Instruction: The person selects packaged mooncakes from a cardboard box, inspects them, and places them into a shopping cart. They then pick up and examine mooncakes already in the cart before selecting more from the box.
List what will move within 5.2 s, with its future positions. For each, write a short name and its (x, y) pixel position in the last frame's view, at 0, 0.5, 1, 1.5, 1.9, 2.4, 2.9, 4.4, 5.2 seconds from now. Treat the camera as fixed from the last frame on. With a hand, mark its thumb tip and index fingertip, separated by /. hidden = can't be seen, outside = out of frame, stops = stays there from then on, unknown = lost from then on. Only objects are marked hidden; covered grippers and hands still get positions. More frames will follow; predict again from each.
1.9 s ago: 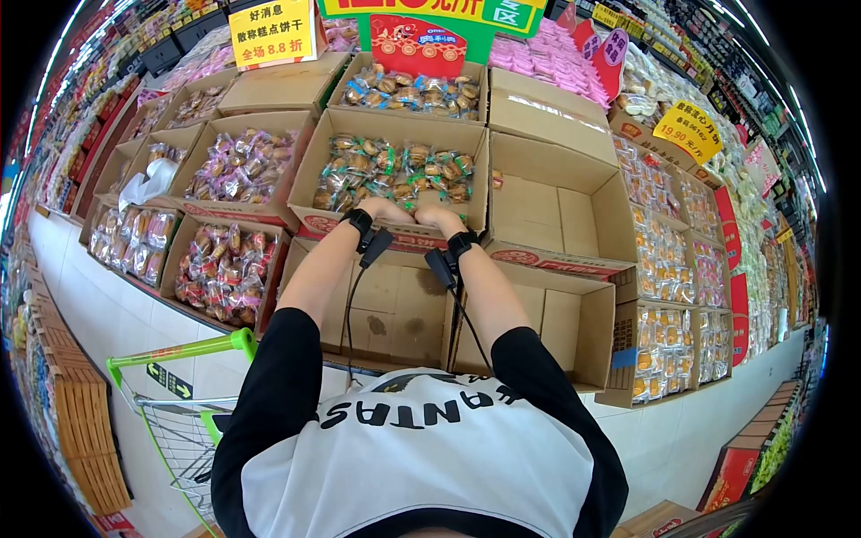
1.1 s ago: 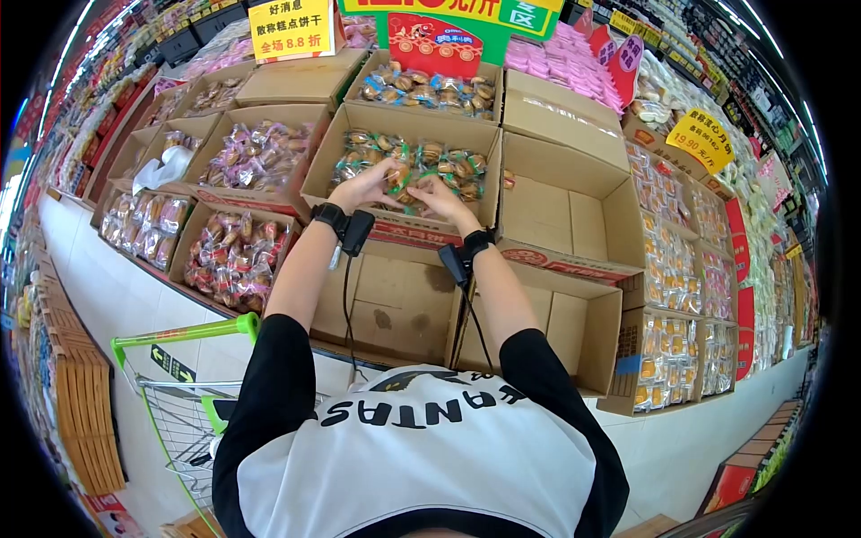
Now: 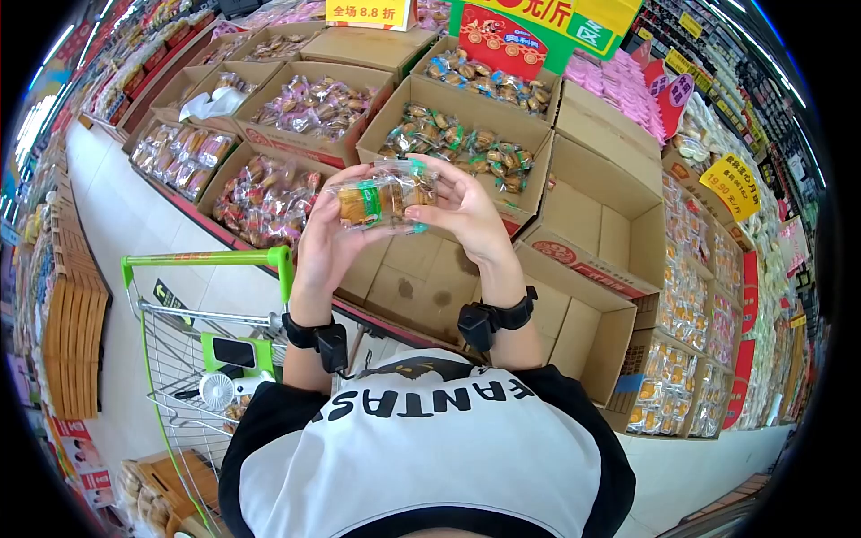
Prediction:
mooncake in clear and green wrapper: (359, 203) (325, 232) (279, 275) (240, 326) (240, 368) (249, 393) (279, 402) (231, 529) outside
mooncake in clear and green wrapper: (408, 196) (397, 232) (333, 278) (266, 331) (242, 371) (261, 390) (288, 401) (230, 512) (269, 530)
left hand: (338, 191)/(367, 163) (297, 219)/(324, 195) (248, 267)/(271, 236) (212, 331)/(229, 291) (212, 369)/(226, 328) (273, 406)/(225, 350) (313, 409)/(247, 368) (233, 531)/(219, 526) outside
right hand: (409, 212)/(413, 153) (406, 245)/(403, 203) (370, 267)/(335, 286) (292, 324)/(265, 342) (270, 359)/(240, 382) (285, 376)/(264, 398) (320, 383)/(295, 406) (231, 516)/(224, 502) (258, 534)/(257, 522)

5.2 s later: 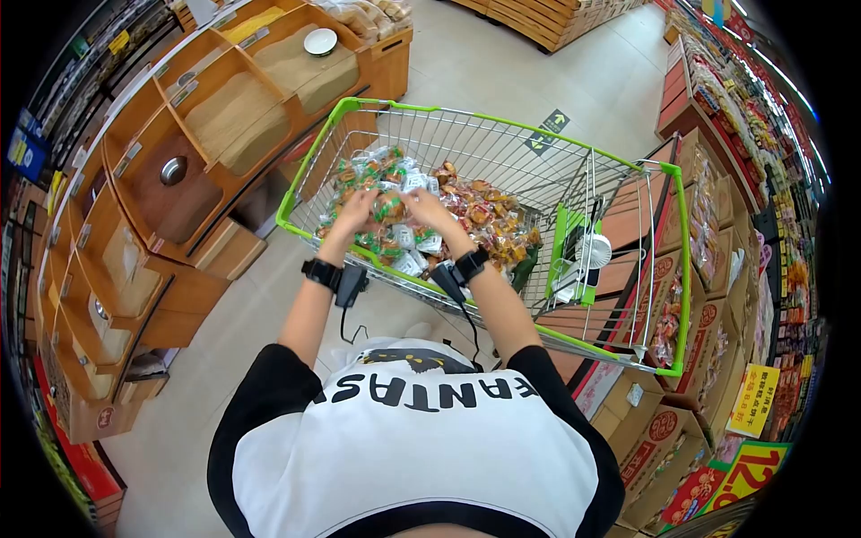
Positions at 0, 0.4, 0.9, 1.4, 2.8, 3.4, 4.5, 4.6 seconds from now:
left hand: (375, 184)/(374, 191) (362, 176)/(365, 177) (406, 201)/(415, 202) (466, 228)/(474, 228) (640, 403)/(639, 405) (653, 444)/(650, 448) (676, 482)/(671, 486) (676, 483)/(670, 487)
right hand: (398, 192)/(406, 193) (416, 174)/(417, 170) (429, 219)/(427, 214) (466, 253)/(467, 249) (643, 415)/(645, 406) (648, 460)/(650, 454) (665, 522)/(665, 522) (665, 520)/(662, 521)

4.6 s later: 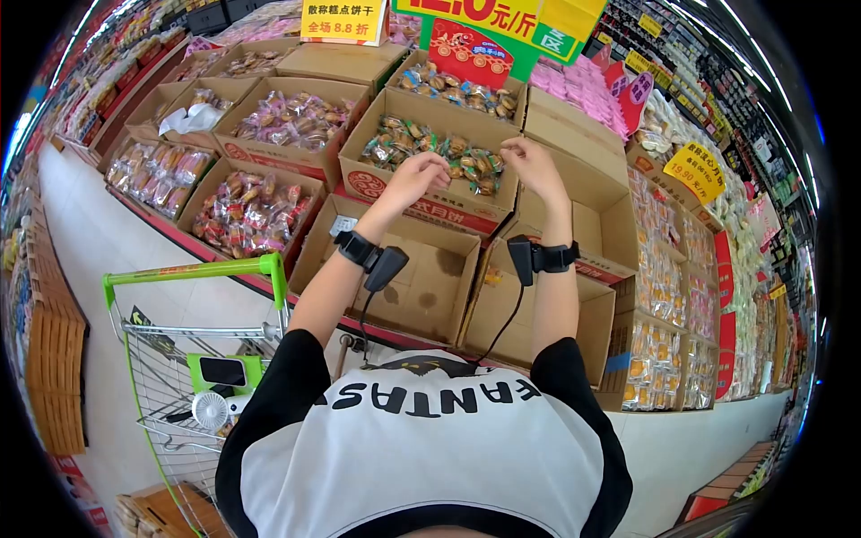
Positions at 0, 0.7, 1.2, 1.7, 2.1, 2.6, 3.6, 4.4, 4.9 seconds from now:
left hand: (439, 160)/(447, 164) (450, 142)/(453, 149) (452, 145)/(449, 153) (446, 157)/(437, 161) (446, 179)/(439, 184) (446, 179)/(439, 180) (446, 184)/(441, 183) (453, 175)/(449, 184) (455, 175)/(447, 182)
right hand: (505, 147)/(507, 143) (502, 158)/(503, 158) (484, 155)/(486, 157) (466, 169)/(472, 173) (465, 173)/(470, 172) (464, 171)/(473, 170) (463, 176)/(475, 163) stops

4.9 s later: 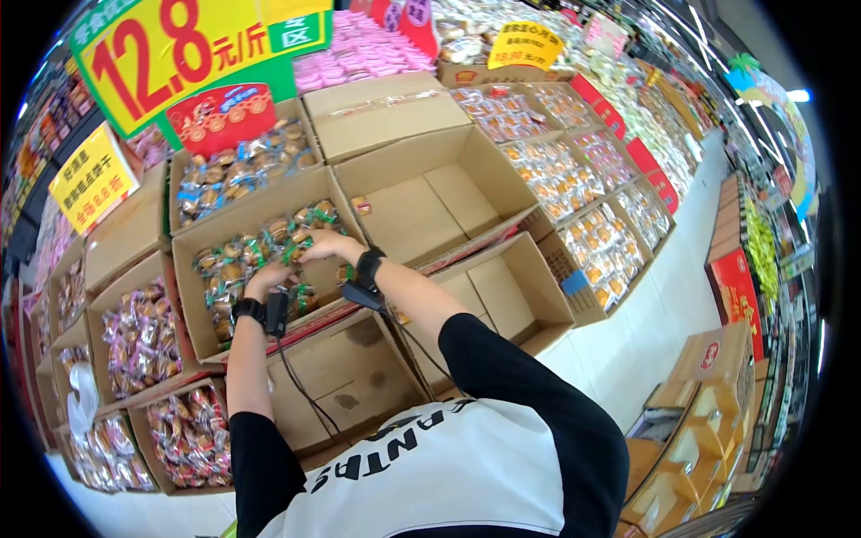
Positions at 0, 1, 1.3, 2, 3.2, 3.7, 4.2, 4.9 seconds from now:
mooncake in clear and green wrapper: hidden hidden hidden (259, 228) (277, 498) (300, 514) outside outside
mooncake in clear and green wrapper: hidden hidden hidden (309, 213) (338, 401) (340, 450) (344, 527) outside
left hand: (299, 262)/(298, 270) (291, 265)/(294, 274) (290, 262)/(293, 275) (249, 226)/(253, 227) (258, 509)/(264, 468) (277, 527)/(270, 480) outside outside
right hand: (299, 262)/(302, 225) (311, 248)/(325, 229) (307, 241)/(314, 238) (301, 222)/(302, 206) (361, 419)/(339, 387) (363, 468)/(336, 444) (365, 528)/(322, 528) (398, 536)/outside

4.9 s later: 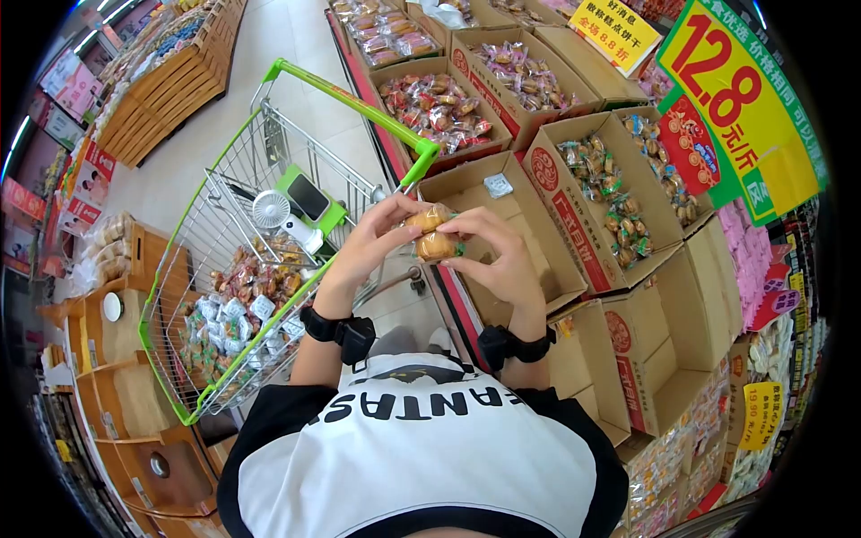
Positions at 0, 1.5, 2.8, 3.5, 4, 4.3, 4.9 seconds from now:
mooncake in clear and green wrapper: (426, 219) (196, 342) (181, 358) hidden hidden hidden hidden
mooncake in clear and green wrapper: (437, 246) (197, 335) (185, 348) hidden hidden hidden hidden
left hand: (419, 228)/(426, 211) (207, 353)/(192, 330) (193, 358)/(185, 355) (266, 325)/(265, 313) (263, 310)/(264, 304) (275, 310)/(275, 303) (275, 306)/(277, 301)
right hand: (449, 259)/(447, 226) (193, 345)/(180, 323) (188, 338)/(186, 324) (316, 331)/(311, 320) (481, 385)/(485, 381) (499, 388)/(504, 382) (487, 264)/(497, 235)

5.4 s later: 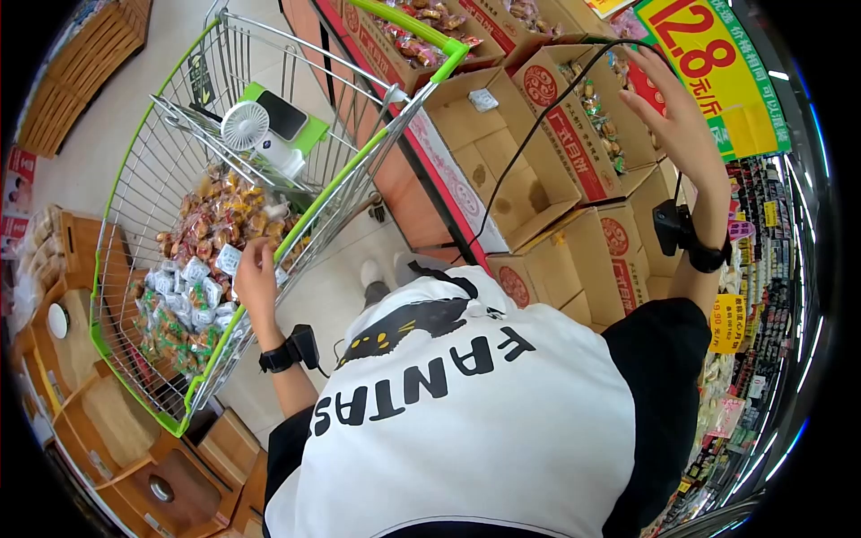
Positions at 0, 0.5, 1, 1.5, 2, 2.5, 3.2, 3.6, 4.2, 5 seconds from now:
wire shopping cart with green trim: (231, 222) (231, 222) (231, 222) (231, 222) (231, 222) (237, 210) (260, 194) (301, 165) stops
left hand: (266, 244)/(263, 239) (264, 240)/(260, 236) (250, 242)/(251, 236) (331, 206)/(337, 196) (284, 232)/(270, 227) (289, 237)/(275, 249) (298, 234)/(280, 234) (344, 171)/(342, 167) (562, 144)/(559, 146) (577, 160)/(576, 159)
right hand: (629, 91)/(632, 48) (548, 186)/(522, 144) (519, 136)/(500, 125) (694, 87)/(684, 76) (657, 115)/(650, 109) (629, 109)/(622, 102) (633, 118)/(629, 117) (604, 139)/(606, 145) (586, 156)/(588, 160) (590, 161)/(590, 166)

